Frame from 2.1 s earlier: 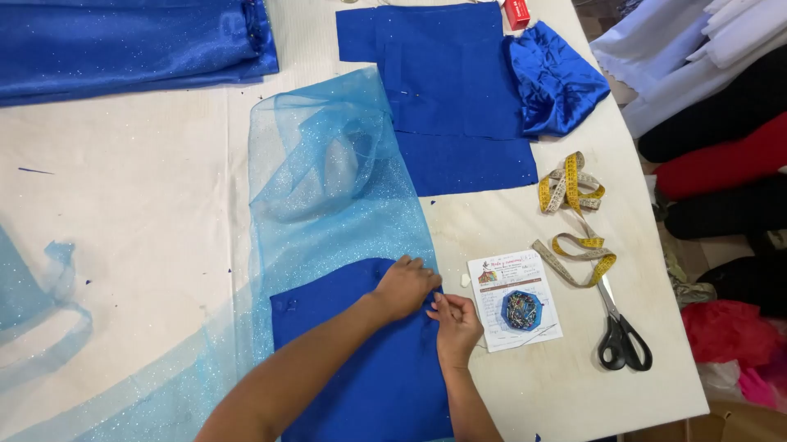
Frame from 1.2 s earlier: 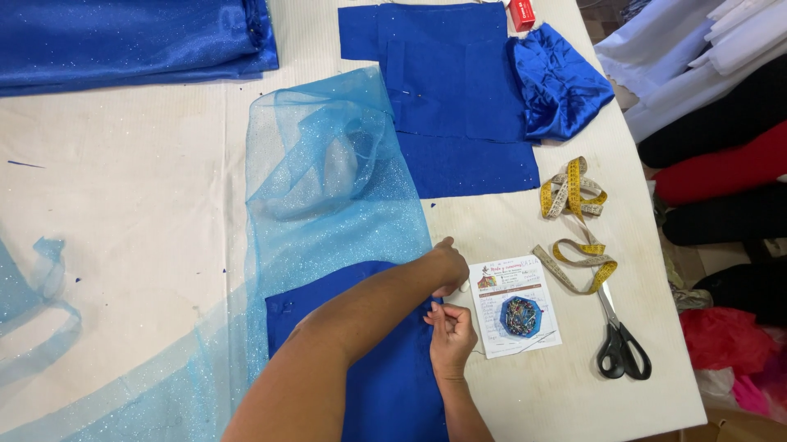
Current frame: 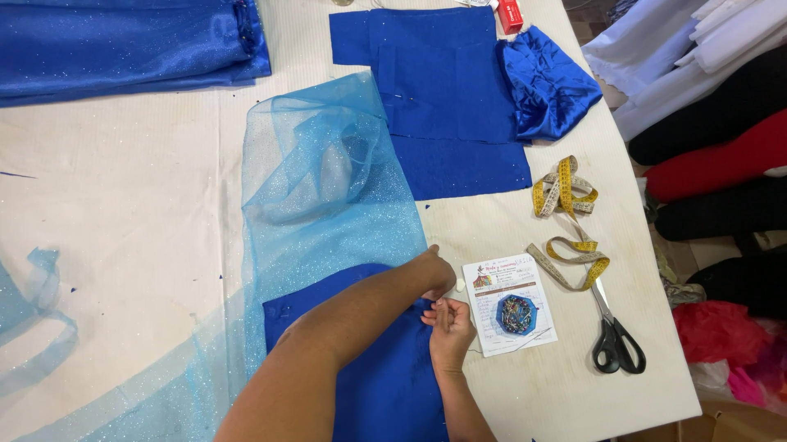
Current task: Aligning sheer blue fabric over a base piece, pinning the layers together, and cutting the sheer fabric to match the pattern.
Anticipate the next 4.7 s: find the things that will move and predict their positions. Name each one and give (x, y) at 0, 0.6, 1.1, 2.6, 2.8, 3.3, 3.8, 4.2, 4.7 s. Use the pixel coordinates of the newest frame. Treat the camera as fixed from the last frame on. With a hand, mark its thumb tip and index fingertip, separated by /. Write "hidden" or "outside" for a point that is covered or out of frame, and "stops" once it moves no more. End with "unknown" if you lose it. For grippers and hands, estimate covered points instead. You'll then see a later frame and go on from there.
left hand: (421, 294)/(430, 294) (429, 295)/(431, 293) (412, 327)/(414, 298) (405, 320)/(384, 283) (415, 321)/(394, 279) (411, 320)/(389, 274) stops
right hand: (441, 300)/(441, 301) (438, 301)/(439, 298) (432, 306)/(428, 298) (470, 288)/(477, 277) (471, 290)/(476, 279) (455, 283)/(458, 276) stops

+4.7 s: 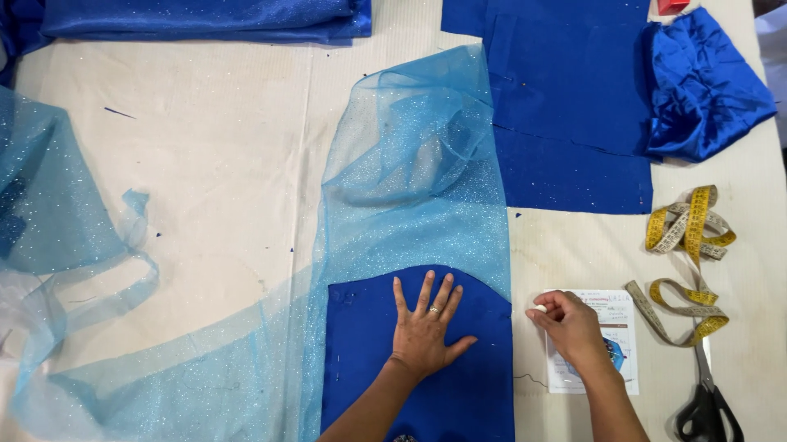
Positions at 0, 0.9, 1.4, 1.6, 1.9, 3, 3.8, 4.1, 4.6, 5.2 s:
white tailor's chalk: (540, 308) (539, 308) (564, 367) (567, 415) (570, 441) hidden hidden hidden hidden outside
left hand: (478, 340)/(462, 285) (477, 342)/(460, 288) (481, 356)/(473, 305) (497, 402)/(500, 369) (504, 418)/(506, 394) (494, 395)/(496, 376) (495, 396)/(497, 377) (496, 395)/(496, 377) (496, 394)/(496, 378) (509, 423)/(514, 379)
right hand: (528, 312)/(534, 307) (530, 314)/(535, 307) (562, 374)/(564, 364) (570, 427)/(570, 414) outside (507, 359)/(504, 337) (521, 353)/(508, 344) (508, 361)/(495, 355) (514, 363)/(491, 352) (632, 361)/(644, 355)

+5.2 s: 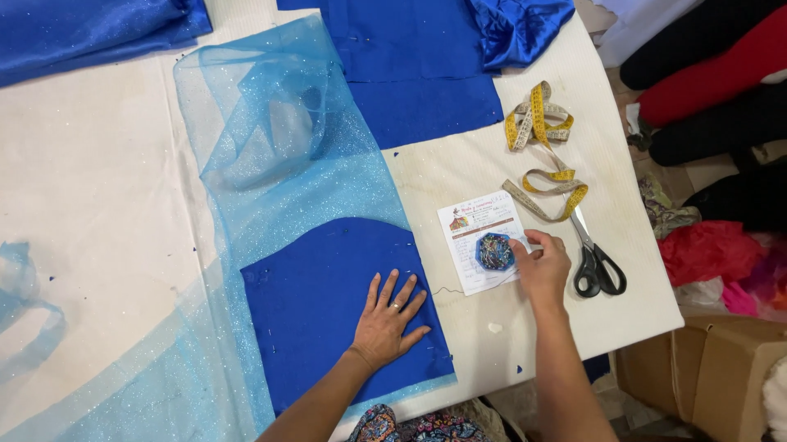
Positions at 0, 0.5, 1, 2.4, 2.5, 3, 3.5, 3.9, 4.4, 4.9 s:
left hand: (430, 330)/(426, 292) (435, 342)/(425, 292) (435, 343)/(425, 293) (428, 280)/(428, 281) (435, 275)/(441, 270) (430, 281)/(434, 279) (407, 295)/(416, 284) (413, 290)/(418, 288) (418, 288)/(422, 287) (418, 287)/(423, 286)
right hand: (515, 242)/(525, 235) (516, 251)/(518, 246) (506, 243)/(509, 240) (421, 318)/(424, 318) (420, 319)/(424, 319) (420, 319)/(423, 319) (417, 319)/(422, 319) (416, 318)/(422, 317) (419, 319)/(422, 315) (417, 313)/(419, 309)

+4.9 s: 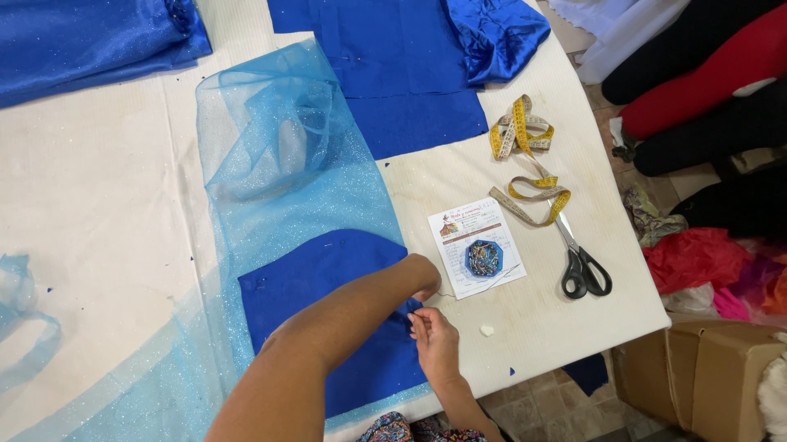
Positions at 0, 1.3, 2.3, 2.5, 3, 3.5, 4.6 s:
left hand: (412, 293)/(417, 292) (413, 349)/(417, 310) (427, 386)/(439, 362) (424, 392)/(431, 373) outside/(421, 426) (433, 407)/(424, 397) (425, 384)/(427, 376)
right hand: (411, 318)/(413, 314) (465, 360)/(468, 348) (485, 336)/(490, 332) (509, 295)/(509, 290) (491, 262)/(485, 249) (493, 278)/(489, 270) (463, 359)/(456, 354)

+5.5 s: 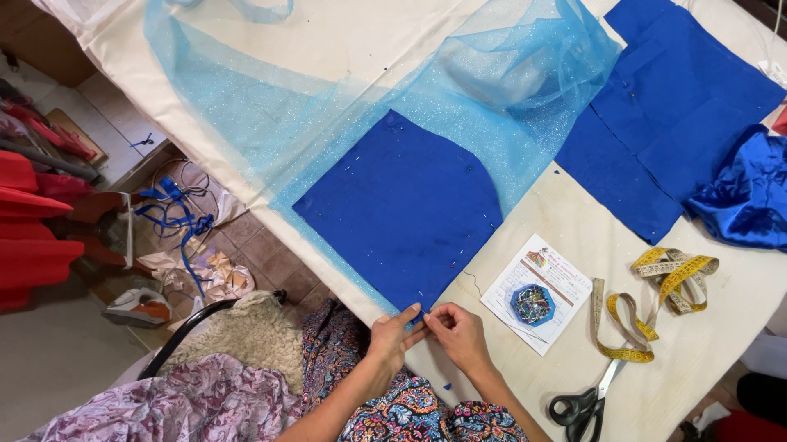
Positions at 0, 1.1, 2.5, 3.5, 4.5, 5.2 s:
left hand: (419, 306)/(412, 309) (418, 307)/(412, 308) (401, 294)/(411, 298) (414, 325)/(399, 354) (358, 247)/(329, 209) (257, 222)/(254, 218)
right hand: (426, 316)/(428, 323) (424, 312)/(425, 312) (426, 312)/(426, 310) (418, 296)/(422, 288) (422, 284)/(430, 264) (535, 290)/(540, 291)

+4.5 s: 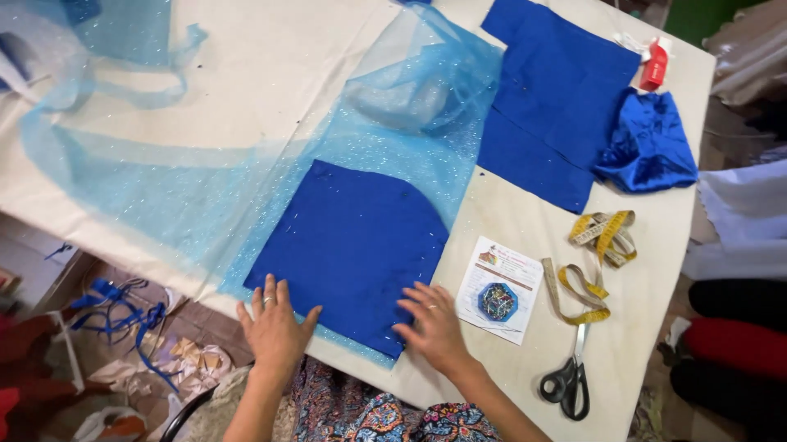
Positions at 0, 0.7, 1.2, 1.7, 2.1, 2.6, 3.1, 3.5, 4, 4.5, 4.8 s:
left hand: (323, 307)/(283, 278) (212, 315)/(208, 310) (191, 302)/(193, 299) (196, 287)/(207, 287) (222, 276)/(228, 280) (229, 275)/(231, 280) (237, 271)/(240, 289) (243, 269)/(248, 281) (260, 274)/(255, 290) (257, 274)/(257, 282) (259, 275)/(256, 289)
right hand: (393, 324)/(396, 301) (497, 291)/(502, 290) (495, 290)/(497, 291) (498, 292)/(501, 294) (499, 293)/(500, 298) (505, 289)/(506, 290) (496, 271)/(508, 267) (287, 265)/(292, 264) (266, 261)/(271, 262) (261, 270)/(264, 267) (264, 263)/(265, 263)

